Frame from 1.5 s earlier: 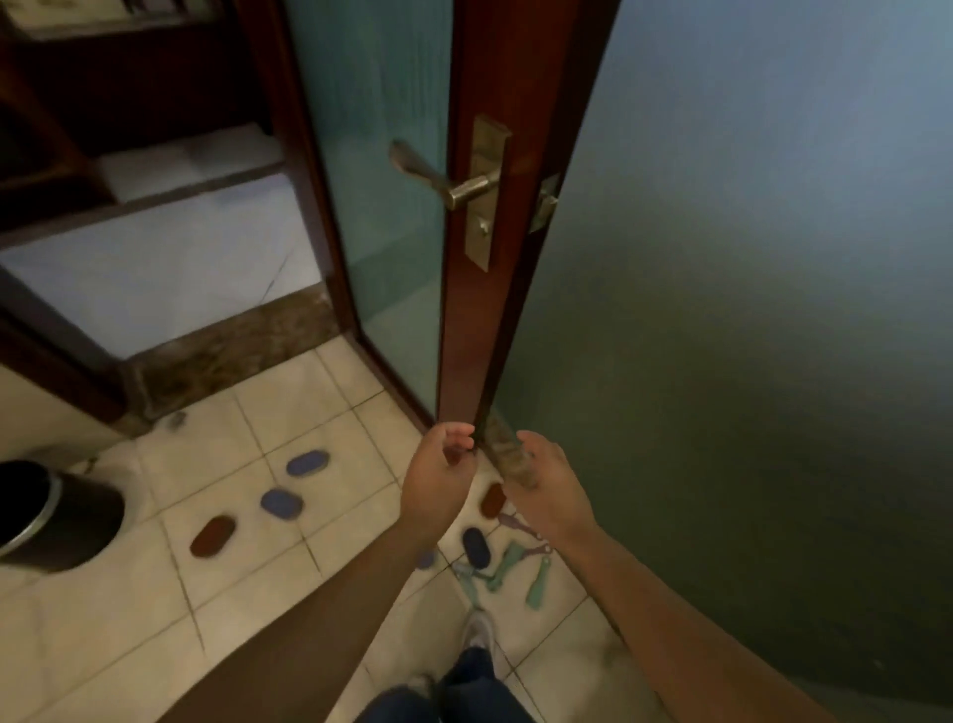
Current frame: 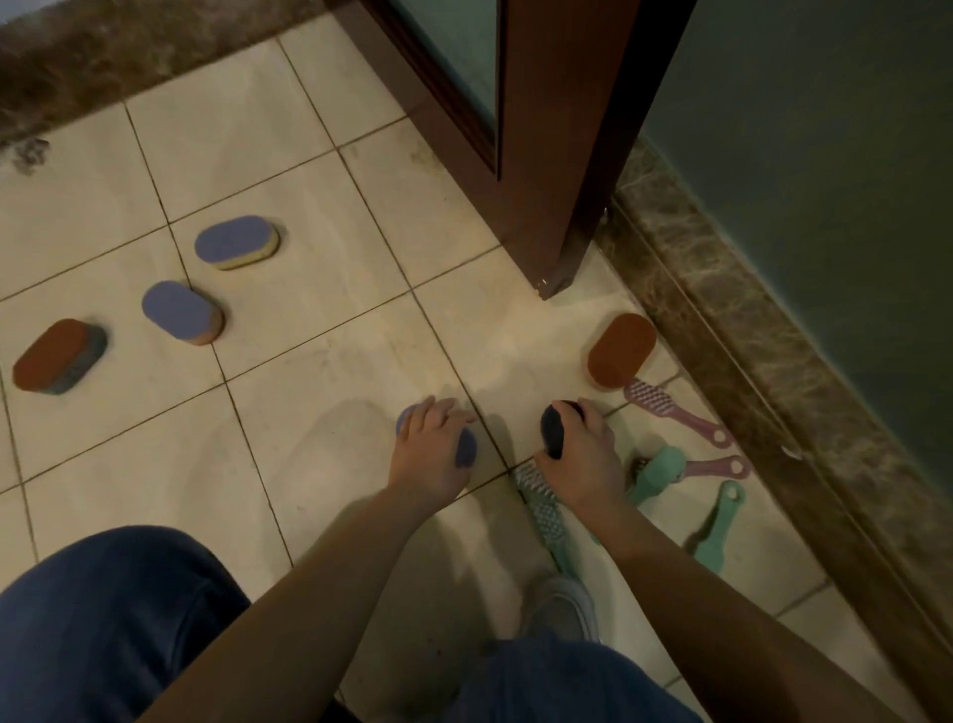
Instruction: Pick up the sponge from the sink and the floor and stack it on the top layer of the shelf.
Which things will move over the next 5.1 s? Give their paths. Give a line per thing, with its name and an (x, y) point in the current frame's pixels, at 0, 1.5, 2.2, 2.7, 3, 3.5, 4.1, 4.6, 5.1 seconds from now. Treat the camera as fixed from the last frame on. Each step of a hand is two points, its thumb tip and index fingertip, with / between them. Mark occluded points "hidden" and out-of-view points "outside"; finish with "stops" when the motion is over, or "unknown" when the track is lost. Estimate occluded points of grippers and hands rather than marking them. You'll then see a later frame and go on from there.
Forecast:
yellow oval sponge with brown and purple faces: (439, 437) (422, 288) hidden hidden hidden hidden hidden hidden hidden
blue oval sponge with brown and navy faces: (561, 429) (533, 323) hidden hidden hidden hidden hidden hidden hidden
left hand: (463, 467)/(470, 412) (368, 162)/(410, 272) unknown
right hand: (541, 451)/(558, 402) (598, 294)/(550, 279) unknown

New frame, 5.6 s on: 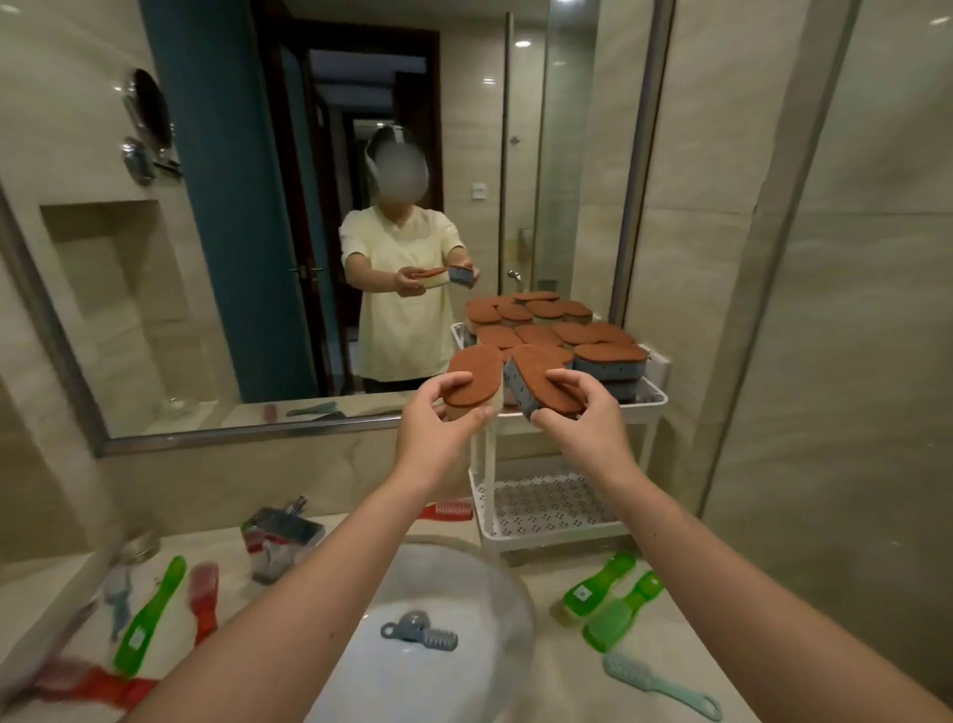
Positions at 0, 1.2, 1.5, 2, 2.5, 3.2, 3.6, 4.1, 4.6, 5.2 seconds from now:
yellow oval sponge with brown and purple faces: (475, 379) (583, 306) (584, 314) (586, 317) (586, 317) hidden hidden hidden hidden hidden
blue oval sponge with brown and navy faces: (542, 383) (623, 309) (620, 314) (627, 311) (627, 311) hidden hidden hidden hidden hidden
left hand: (495, 408)/(473, 375) (601, 319)/(572, 308) (605, 327)/(575, 313) (586, 303)/(578, 300) (436, 328)/(432, 315) outside unknown
right hand: (531, 411)/(544, 370) (613, 318)/(624, 300) (608, 325)/(619, 308) (614, 309)/(616, 288) (476, 319)/(470, 284) outside unknown

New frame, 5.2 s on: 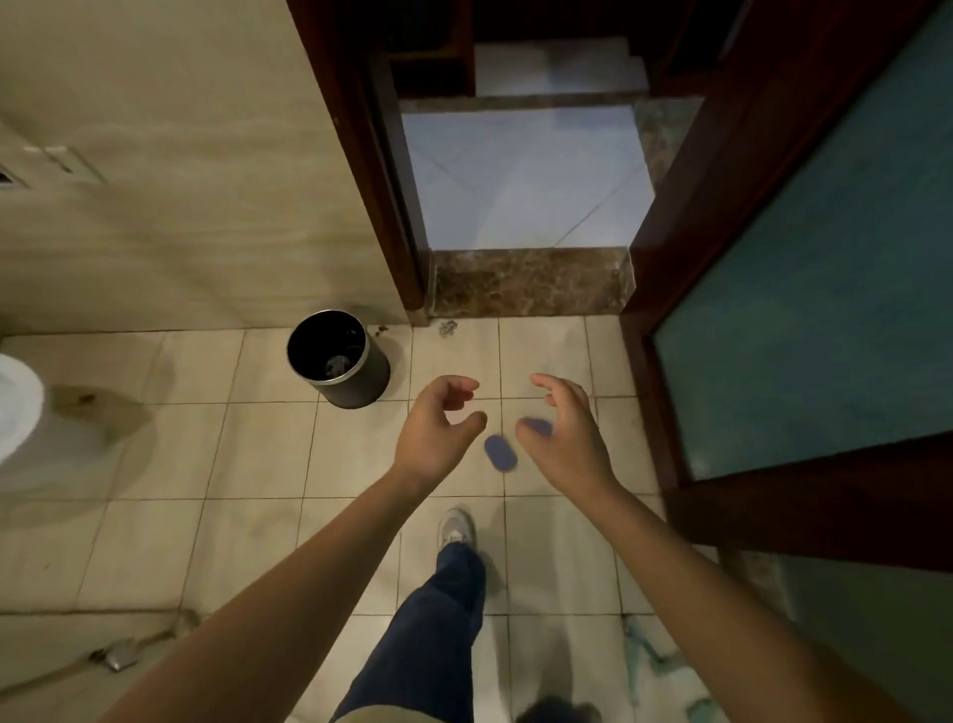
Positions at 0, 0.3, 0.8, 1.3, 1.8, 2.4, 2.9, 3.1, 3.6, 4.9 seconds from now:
blue oval sponge with brown top: hidden hidden (448, 425) (448, 425) (438, 438) (481, 441) (514, 404) (532, 392) (590, 384) hidden
pink oval sponge with brown and purple faces: (500, 453) (500, 453) (500, 453) (500, 453) (495, 450) (497, 454) (530, 425) (547, 417) (610, 424) hidden
left hand: (483, 413)/(476, 385) (469, 391)/(462, 372) (460, 422)/(455, 404) (459, 447)/(453, 426) (451, 452)/(448, 429) (483, 425)/(481, 437) (511, 380)/(514, 396) (537, 376)/(534, 388) (620, 361)/(603, 385) unknown
right hand: (517, 419)/(527, 374) (490, 400)/(507, 372) (484, 419)/(497, 399) (484, 445)/(497, 423) (485, 453)/(500, 426) (496, 437)/(494, 439) (546, 409)/(538, 411) (561, 391)/(560, 399) (633, 407)/(641, 409) unknown

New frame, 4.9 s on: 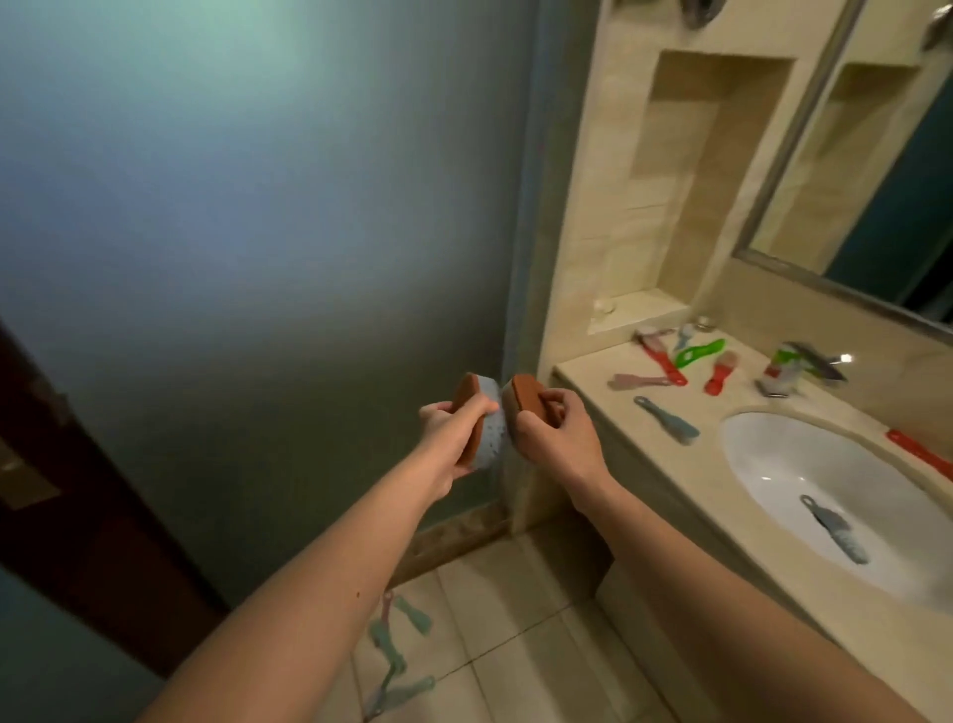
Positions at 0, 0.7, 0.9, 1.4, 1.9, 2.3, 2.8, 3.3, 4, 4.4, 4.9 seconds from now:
blue oval sponge with brown top: (479, 422) (735, 332) (796, 315) outside outside outside outside outside outside outside hidden
pink oval sponge with brown and purple faces: (524, 408) (779, 342) (850, 330) outside outside outside outside outside outside outside hidden
left hand: (493, 401)/(460, 405) (746, 320)/(726, 313) (799, 321)/(797, 298) outside outside outside outside outside outside (846, 289)/(863, 275) (615, 343)/(628, 332)
right hand: (510, 416)/(533, 391) (767, 336)/(795, 325) (825, 325)/(874, 317) outside outside outside outside outside outside (888, 303)/(893, 275) (655, 353)/(653, 329)

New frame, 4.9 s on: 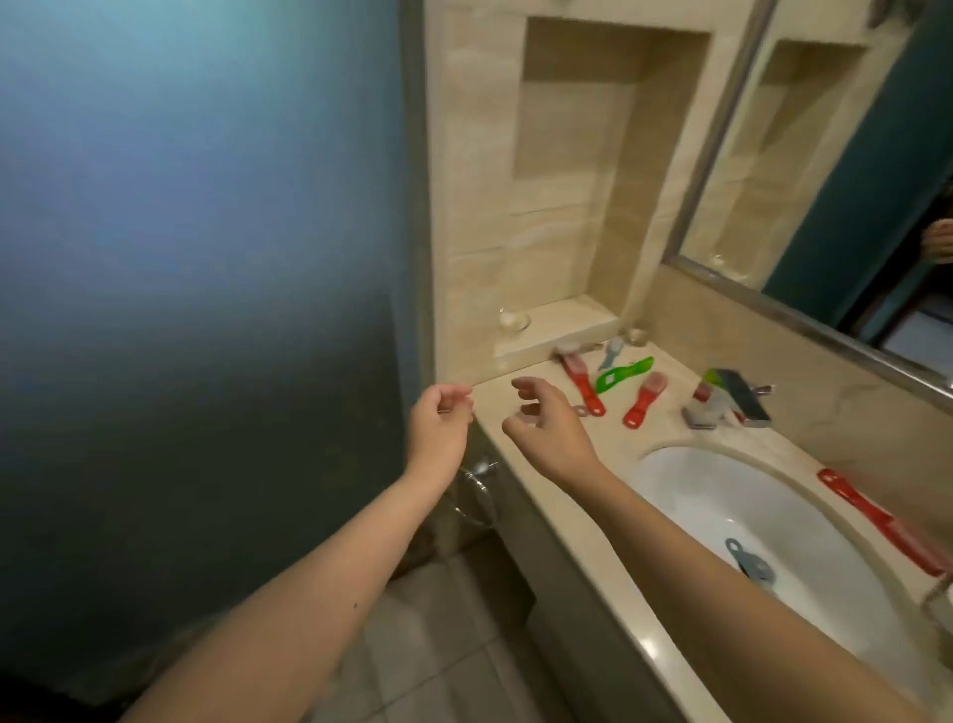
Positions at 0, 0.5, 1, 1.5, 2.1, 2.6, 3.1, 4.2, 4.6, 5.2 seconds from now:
left hand: (460, 404)/(473, 392) (208, 533)/(215, 517) outside outside outside outside outside outside outside outside
right hand: (507, 418)/(514, 382) (263, 527)/(269, 481) (17, 682)/(12, 640) outside outside outside outside outside outside (203, 715)/(201, 686)

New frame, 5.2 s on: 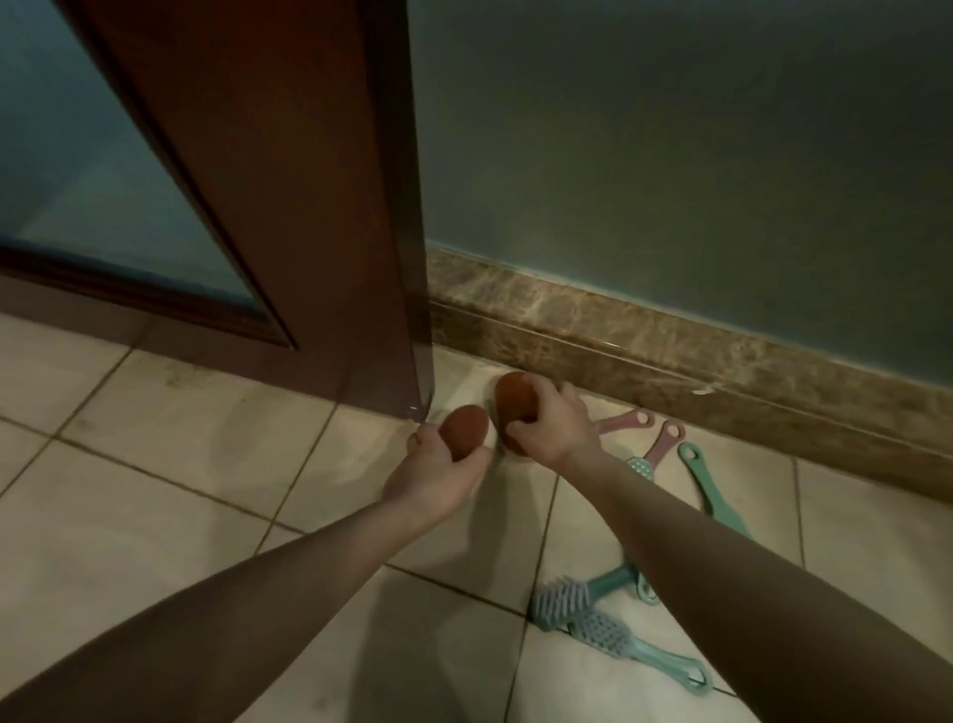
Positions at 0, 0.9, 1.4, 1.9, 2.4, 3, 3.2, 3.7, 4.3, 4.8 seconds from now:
yellow oval sponge with brown and purple faces: (462, 432) (519, 460) hidden hidden hidden hidden hidden hidden hidden hidden
pink oval sponge with brown top: (518, 410) (627, 483) hidden hidden hidden hidden hidden hidden hidden hidden
left hand: (486, 444)/(442, 428) (552, 444)/(507, 450) unknown
right hand: (513, 426)/(523, 378) (593, 506)/(646, 437) unknown

